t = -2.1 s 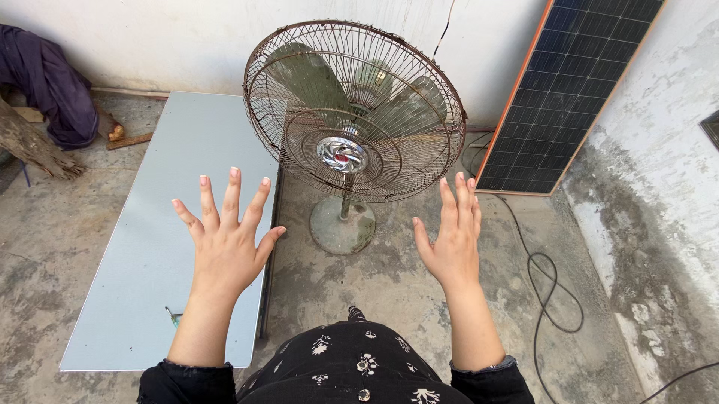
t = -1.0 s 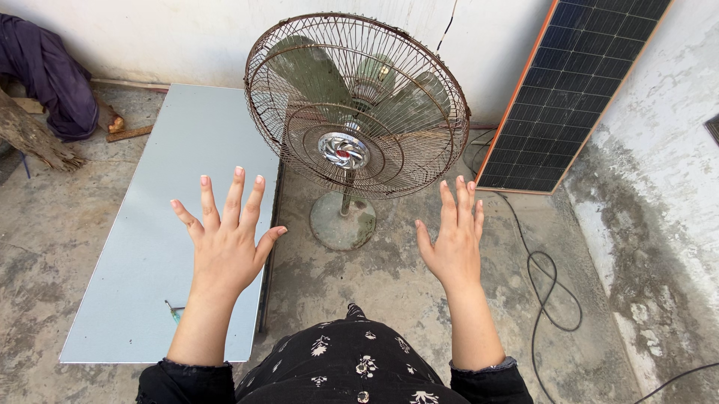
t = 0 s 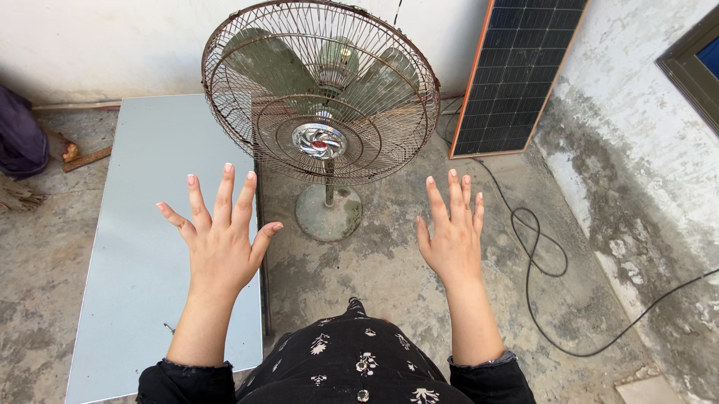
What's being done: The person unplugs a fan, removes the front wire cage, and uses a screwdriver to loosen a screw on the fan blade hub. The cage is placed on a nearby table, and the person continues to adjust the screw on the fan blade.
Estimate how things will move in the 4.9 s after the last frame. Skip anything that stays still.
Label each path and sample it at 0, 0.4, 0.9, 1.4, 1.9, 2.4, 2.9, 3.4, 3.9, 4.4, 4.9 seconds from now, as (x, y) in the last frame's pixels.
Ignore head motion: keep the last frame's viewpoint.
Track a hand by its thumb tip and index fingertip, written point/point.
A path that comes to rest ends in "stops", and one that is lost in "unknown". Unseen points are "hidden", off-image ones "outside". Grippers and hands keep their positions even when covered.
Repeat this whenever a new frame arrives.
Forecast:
left hand: (281, 223)/(249, 175) (295, 221)/(270, 170) (371, 208)/(350, 157) (448, 181)/(438, 131) (476, 109)/(476, 60) (481, 14)/outside outside outside outside outside outside
right hand: (421, 219)/(431, 180) (422, 234)/(441, 196) (483, 236)/(513, 198) (530, 228)/(565, 197) (520, 153)/(554, 122) (559, 15)/outside outside outside outside outside outside

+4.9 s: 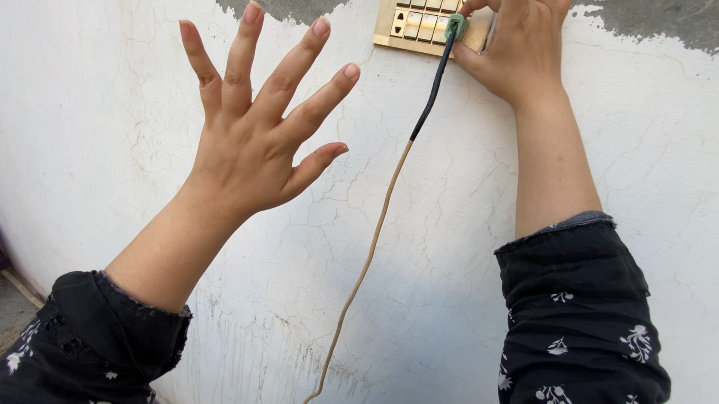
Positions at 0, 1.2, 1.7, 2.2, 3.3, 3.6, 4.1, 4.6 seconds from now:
green plug with power cord: (455, 27) (465, 27) (467, 31) (474, 42) (447, 35) (395, 118) (303, 275) outside
left hand: (335, 151)/(359, 77) (336, 154)/(361, 84) (334, 156)/(351, 80) (344, 171)/(366, 99) (375, 146)/(418, 86) (364, 155)/(371, 79) (235, 343)/(210, 264) outside
right hand: (468, 38)/outside (474, 41)/(495, 8) (477, 44)/(499, 18) (476, 57)/(506, 27) (449, 51)/(470, 24) (400, 115)/(417, 78) (289, 235)/(298, 221) outside

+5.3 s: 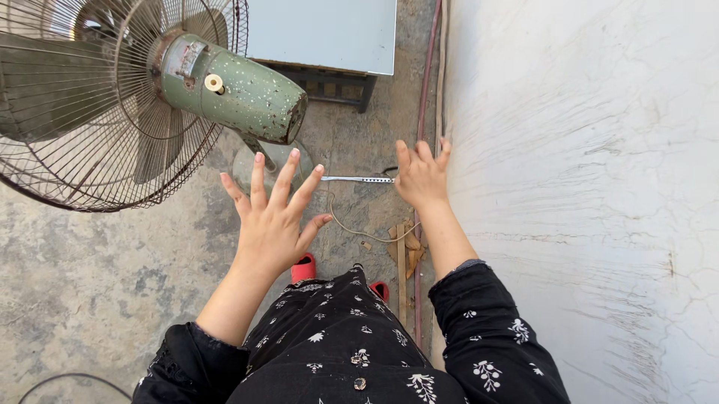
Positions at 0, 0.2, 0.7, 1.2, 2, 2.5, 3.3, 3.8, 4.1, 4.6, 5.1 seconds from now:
green plug with power cord: (392, 169) (397, 174) (364, 153) (364, 153) hidden hidden hidden hidden hidden hidden hidden
left hand: (329, 217)/(318, 168) (327, 215)/(317, 167) (307, 214)/(298, 166) (314, 211)/(301, 162) (317, 203)/(285, 159) (304, 221)/(271, 183) (309, 222)/(280, 177) (315, 231)/(286, 179) (351, 238)/(336, 184) (383, 210)/(375, 155) (437, 214)/(444, 155)
right hand: (405, 169)/(400, 143) (415, 174)/(410, 153) (397, 221)/(410, 193) (395, 195)/(416, 170) (384, 139)/(406, 88) (401, 110)/(441, 52) (499, 79)/(540, 52) (541, 170)/(603, 148) (578, 224)/(653, 211) outside outside

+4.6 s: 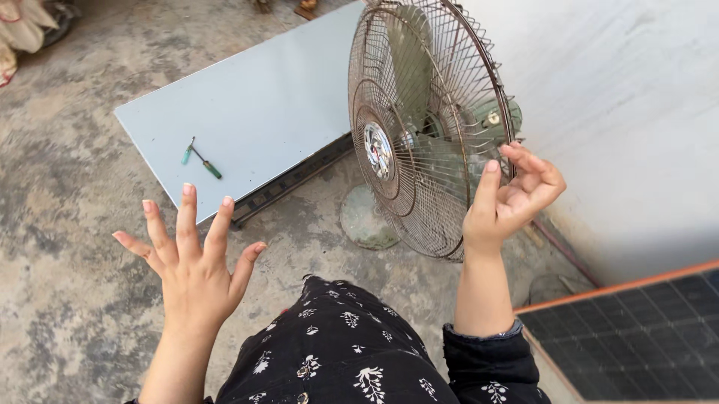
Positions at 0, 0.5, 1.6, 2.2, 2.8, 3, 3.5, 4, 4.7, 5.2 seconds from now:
small metal cage clip: hidden hidden (586, 196) (579, 188) (586, 185) (584, 185) (574, 192) (577, 187) (571, 177) (581, 163)
left hand: (263, 246)/(230, 201) (311, 227)/(293, 177) (406, 163)/(425, 110) (533, 195)/(598, 139) (531, 151)/(601, 132) (537, 150)/(593, 131) (541, 164)/(576, 142) (529, 161)/(575, 143) (524, 163)/(569, 147) (523, 162)/(564, 145)
right hand: (493, 165)/(528, 164) (562, 164)/(608, 171) (598, 213)/(651, 209) (581, 204)/(594, 199) (593, 207)/(670, 217) (590, 206)/(647, 216) (581, 208)/(643, 220) (571, 200)/(638, 209) (601, 192)/(667, 203) (585, 172)/(673, 162)

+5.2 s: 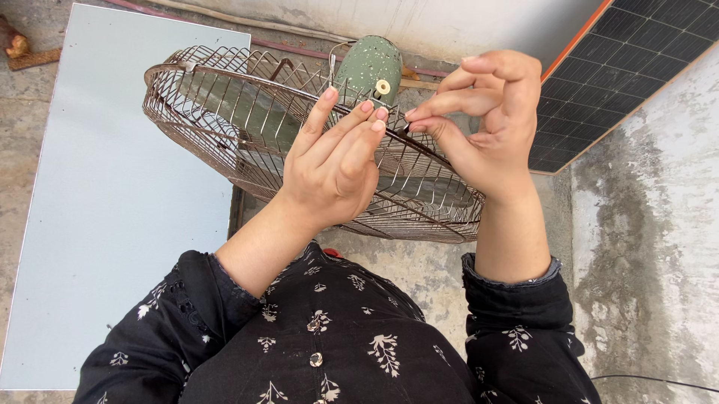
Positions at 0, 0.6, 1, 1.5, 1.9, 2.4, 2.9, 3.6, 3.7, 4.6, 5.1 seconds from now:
small metal cage clip: hidden hidden (525, 237) (525, 237) (525, 237) (497, 186) (505, 150) (505, 161) (501, 162) (485, 167) (478, 168)
left hand: (362, 143)/(375, 122) (369, 145)/(381, 145) (426, 209)/(437, 223) (444, 229)/(468, 219) (426, 217)/(455, 204) (423, 194)/(442, 167) (427, 178)/(430, 156) (425, 186)/(426, 163) stops
right hand: (416, 108)/(472, 65) (474, 145)/(529, 128) (503, 203)/(550, 199) (469, 215)/(506, 205) (457, 212)/(489, 203) (447, 190)/(476, 171) (441, 183)/(472, 162) (445, 185)/(479, 177) (445, 187)/(478, 178) (443, 188)/(478, 181) (445, 189)/(478, 185)

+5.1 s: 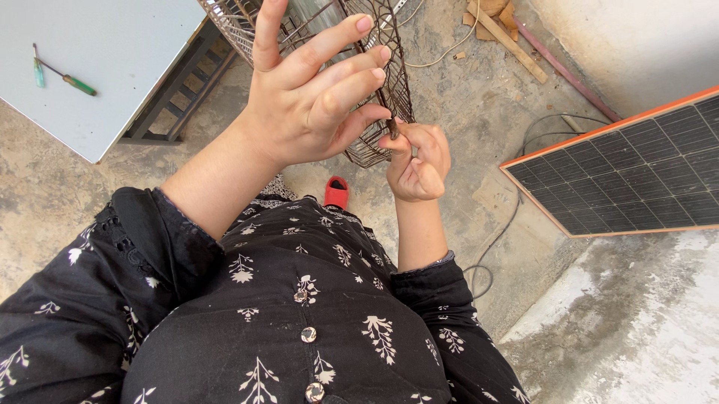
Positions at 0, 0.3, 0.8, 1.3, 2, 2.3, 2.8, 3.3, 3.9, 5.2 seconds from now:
small metal cage clip: (392, 127) (390, 127) (391, 130) (400, 135) (410, 136) (414, 136) (425, 143) (416, 146) hidden hidden
left hand: (363, 111)/(368, 76) (365, 108)/(366, 78) (371, 109)/(369, 79) (385, 113)/(390, 89) (394, 109)/(411, 103) (397, 104)/(416, 95) (402, 113)/(417, 102) (405, 126)/(419, 104) (399, 156)/(426, 155) outside
right hand: (386, 137)/(420, 163) (392, 134)/(420, 162) (400, 134)/(421, 164) (412, 143)/(440, 126) (429, 115)/(454, 116) (522, 111)/(533, 117) (434, 149)/(476, 137) (432, 151)/(462, 161) (448, 146)/(553, 110) outside

